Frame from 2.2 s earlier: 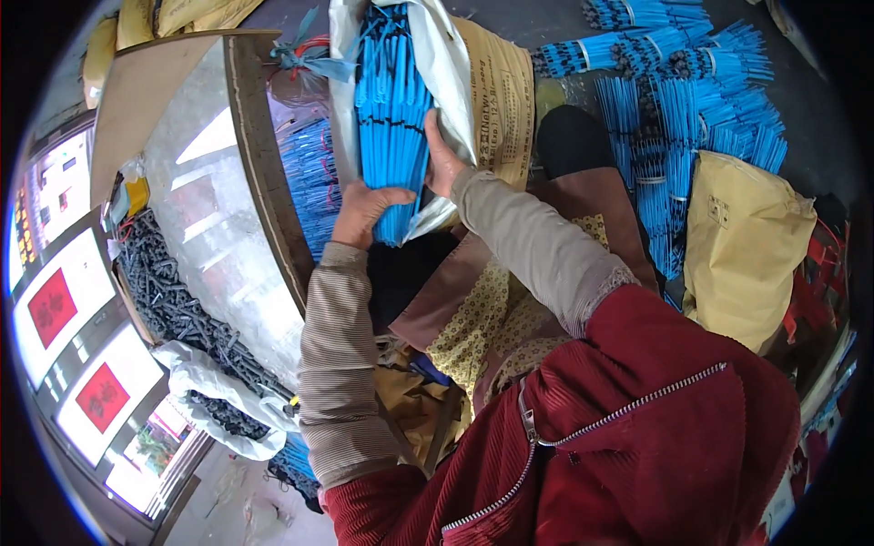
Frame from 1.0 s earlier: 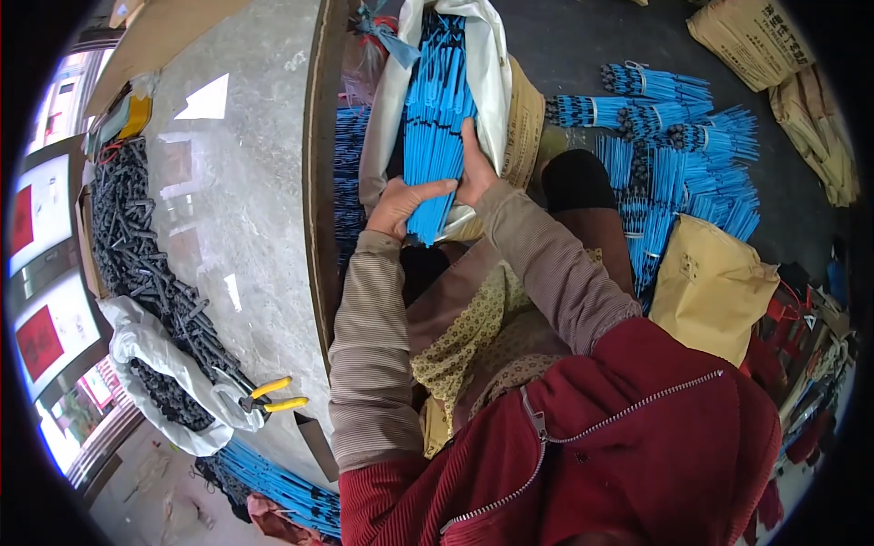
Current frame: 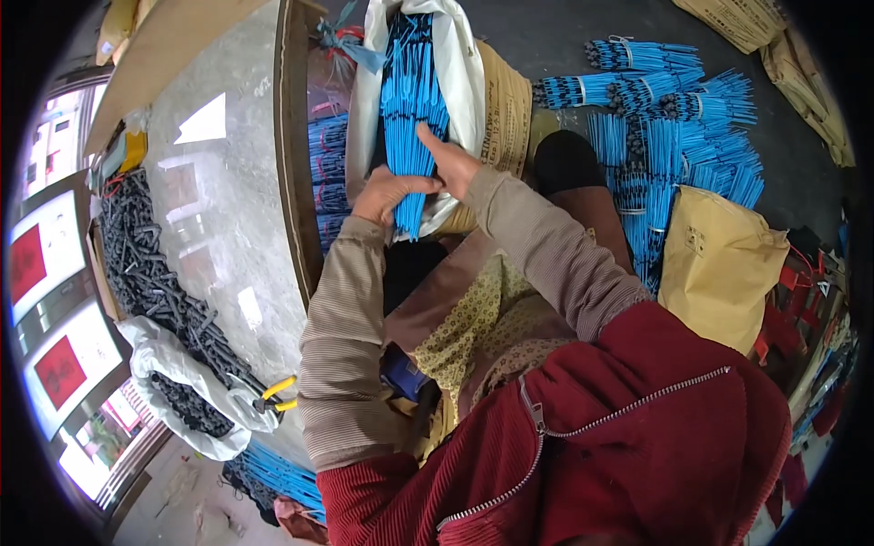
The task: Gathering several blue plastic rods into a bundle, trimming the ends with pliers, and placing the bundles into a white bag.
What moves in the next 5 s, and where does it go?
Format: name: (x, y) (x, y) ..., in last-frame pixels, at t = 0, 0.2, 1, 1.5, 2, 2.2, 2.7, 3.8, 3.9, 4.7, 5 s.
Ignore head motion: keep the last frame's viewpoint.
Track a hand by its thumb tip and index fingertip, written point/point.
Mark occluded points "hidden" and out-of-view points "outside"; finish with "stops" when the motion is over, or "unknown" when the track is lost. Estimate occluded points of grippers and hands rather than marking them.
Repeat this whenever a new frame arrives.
large bundle of blue plastic rods: (412, 116) (410, 112) (425, 122) (413, 143) (408, 171) (395, 188) (390, 255) (237, 289) (233, 278) (242, 322) (241, 355)
left hand: (434, 184)/(433, 173) (428, 186)/(427, 174) (461, 214)/(446, 203) (429, 259)/(418, 242) (439, 319)/(409, 308) (445, 343)/(413, 328) (449, 393)/(415, 380) (451, 305)/(402, 275) (442, 296)/(392, 266) (388, 408)/(382, 373) (364, 455)/(359, 398)
right hand: (421, 121)/(400, 146) (438, 109)/(405, 136) (453, 124)/(420, 141) (431, 155)/(390, 175) (435, 211)/(388, 226) (442, 240)/(387, 247) (449, 314)/(386, 299) (280, 329)/(266, 281) (270, 314)/(262, 268) (279, 213)/(324, 219) (230, 294)/(251, 250)

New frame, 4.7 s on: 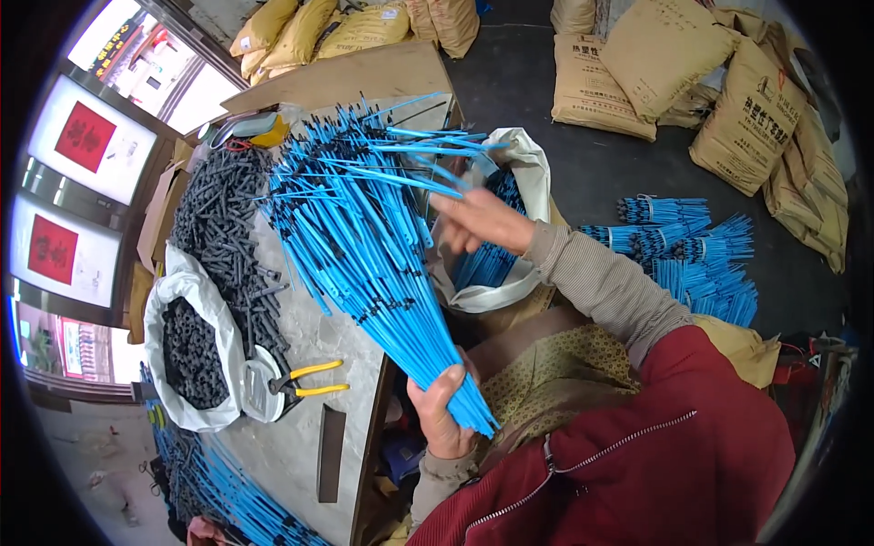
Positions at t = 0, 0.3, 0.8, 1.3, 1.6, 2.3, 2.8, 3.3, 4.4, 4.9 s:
large bundle of blue plastic rods: (369, 259) (345, 286) (345, 254) (356, 155) (352, 146) (347, 155) (344, 137) (375, 149) (368, 149) (364, 152)
left hand: (455, 369)/(451, 351) (411, 415)/(422, 368) (445, 327)/(443, 311) (458, 153)/(465, 149) (464, 144)/(469, 153) (351, 225)/(312, 225) (355, 189)/(322, 190) (342, 211)/(311, 205) (342, 217)/(299, 205) (344, 217)/(299, 204)
right hand: (429, 209)/(439, 239) (367, 240)/(385, 230) (370, 200)/(373, 219) (483, 133)/(454, 156) (467, 184)/(460, 153) (472, 181)/(463, 152) (460, 147)/(455, 128) (525, 81)/(514, 99) (517, 67)/(498, 84) (525, 92)/(506, 96)

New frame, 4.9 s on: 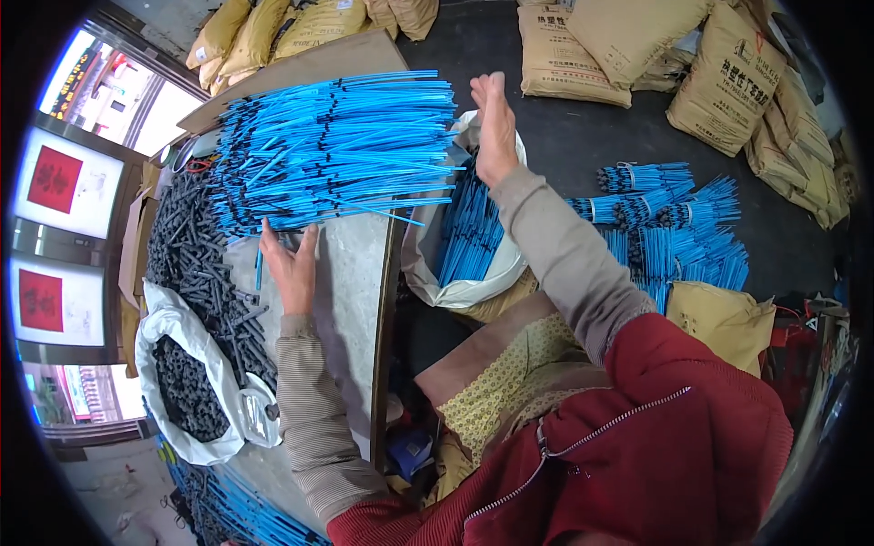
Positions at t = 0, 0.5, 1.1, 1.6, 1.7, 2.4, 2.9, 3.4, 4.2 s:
white-lined brown paper sack: (471, 232) (471, 232) (471, 232) (471, 232) (471, 232) (471, 232) (482, 214) (488, 216) (477, 217)
left hand: (315, 225)/(267, 217) (315, 234)/(274, 220) (380, 270)/(369, 269) (326, 225)/(300, 224) (327, 220)/(300, 219) (324, 224)/(302, 209) (356, 185)/(345, 153) (459, 308)/(459, 299) (451, 279)/(442, 260)
right hand: (496, 73)/(475, 77) (503, 123)/(484, 128) (492, 299)/(495, 283) (423, 212)/(427, 177) (412, 192)/(413, 173) (437, 165)/(434, 152) (507, 233)/(504, 225) (524, 293)/(526, 294) (483, 297)/(484, 298)

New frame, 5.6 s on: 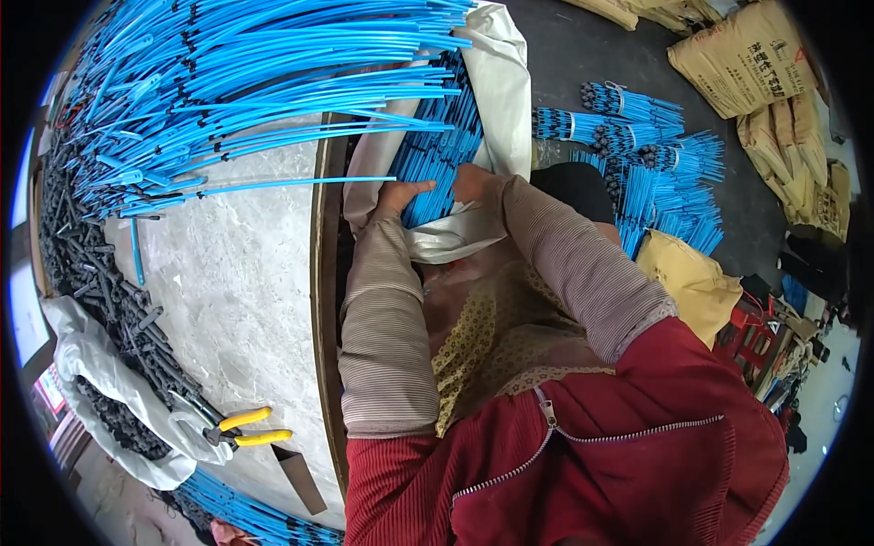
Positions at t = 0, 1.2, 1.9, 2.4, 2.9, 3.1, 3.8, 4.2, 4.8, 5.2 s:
smaller bundle of blue plastic rods: (440, 147) (430, 147) (445, 135) (452, 143) (442, 143) (454, 143) (453, 144) (452, 145) (459, 144) (460, 144)
left hand: (447, 184)/(399, 161) (409, 199)/(395, 184) (438, 207)/(420, 205) (382, 161)/(387, 153) (385, 169)/(384, 155) (386, 169)/(379, 150) (370, 174)/(369, 166) (406, 174)/(408, 174) (419, 185)/(420, 181) (431, 183)/(429, 177)
right hand: (464, 195)/(467, 193) (455, 167)/(442, 178) (421, 176)/(415, 160) (439, 173)/(430, 173) (437, 178)/(424, 181) (441, 179)/(429, 181) (445, 176)/(429, 178) (449, 176)/(431, 176) (456, 170)/(440, 178) (460, 169)/(445, 178)

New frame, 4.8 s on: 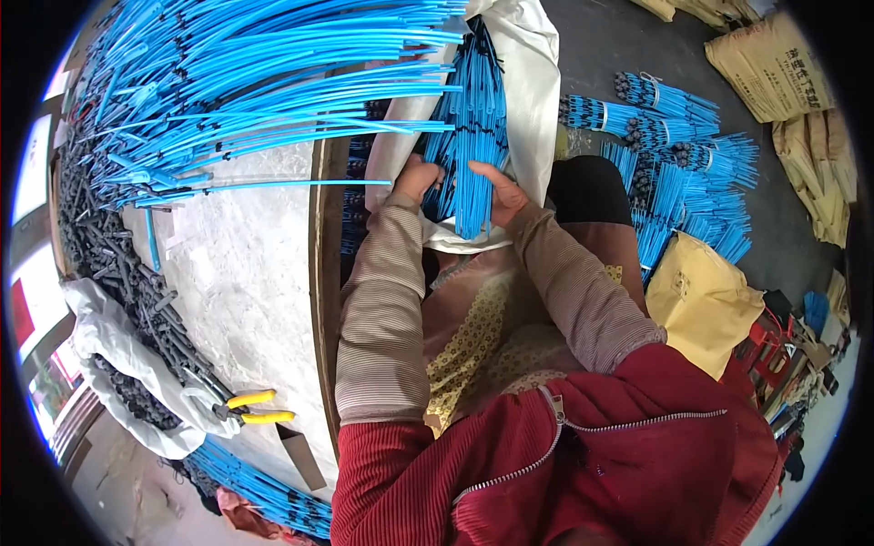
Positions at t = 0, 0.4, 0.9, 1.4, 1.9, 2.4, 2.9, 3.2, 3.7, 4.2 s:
smaller bundle of blue plastic rods: (477, 134) (478, 134) (467, 125) (486, 107) (521, 76) (541, 108) (645, 182) (749, 219) (371, 284) (173, 278)
left hand: (438, 173)/(438, 169) (449, 171)/(448, 165) (492, 162)/(454, 166) (511, 184)/(475, 146) (516, 239)/(509, 237) (505, 174)/(490, 168) (527, 205)/(539, 204) (665, 260)/(668, 256) (570, 510)/(585, 435) (283, 345)/(286, 310)
right hand: (473, 162)/(457, 168) (477, 160)/(461, 168) (470, 147)/(448, 152) (494, 123)/(481, 132) (542, 98)/(539, 115) (589, 160)/(561, 177) (695, 358)/(656, 381) (717, 417)/(690, 420) (578, 502)/(573, 466) (320, 337)/(316, 295)

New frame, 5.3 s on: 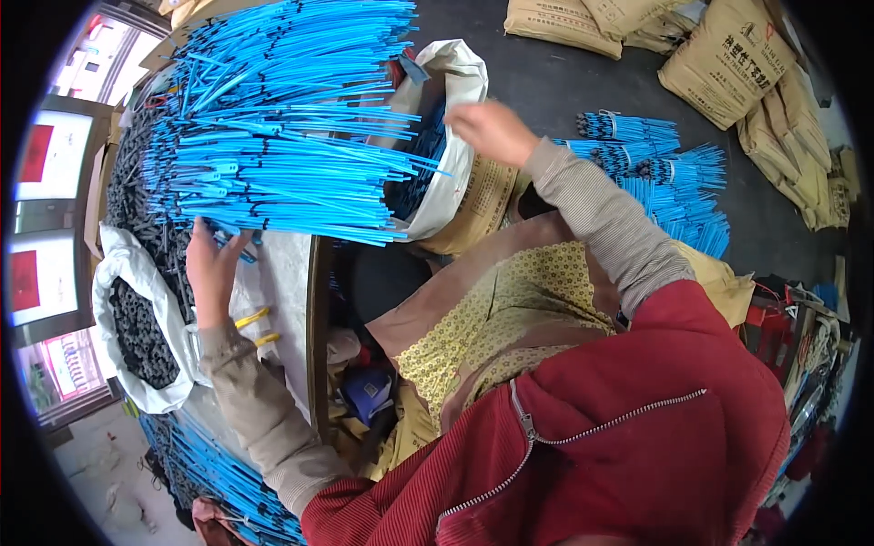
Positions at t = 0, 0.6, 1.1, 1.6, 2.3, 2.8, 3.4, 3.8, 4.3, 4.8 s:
white-lined brown paper sack: (444, 150) (453, 148) (470, 165) (480, 190) (479, 179) (457, 166) (440, 161) (455, 167) (495, 177) (502, 153)
left hand: (245, 232)/(219, 218) (408, 274)/(403, 271) (384, 196)/(378, 195) (390, 216)/(385, 208) (394, 210)/(390, 204) (362, 213)/(354, 213) (378, 211)/(362, 190) (430, 202)/(417, 194) (477, 214)/(479, 199) (471, 212)/(465, 199)
right hand: (448, 123)/(444, 122) (524, 191)/(522, 188) (559, 203)/(554, 196) (574, 220)/(568, 213) (568, 217)/(564, 208) (544, 198)/(541, 192) (499, 193)/(501, 178) (492, 169)/(497, 162) (546, 178)/(541, 176) (513, 202)/(524, 195)

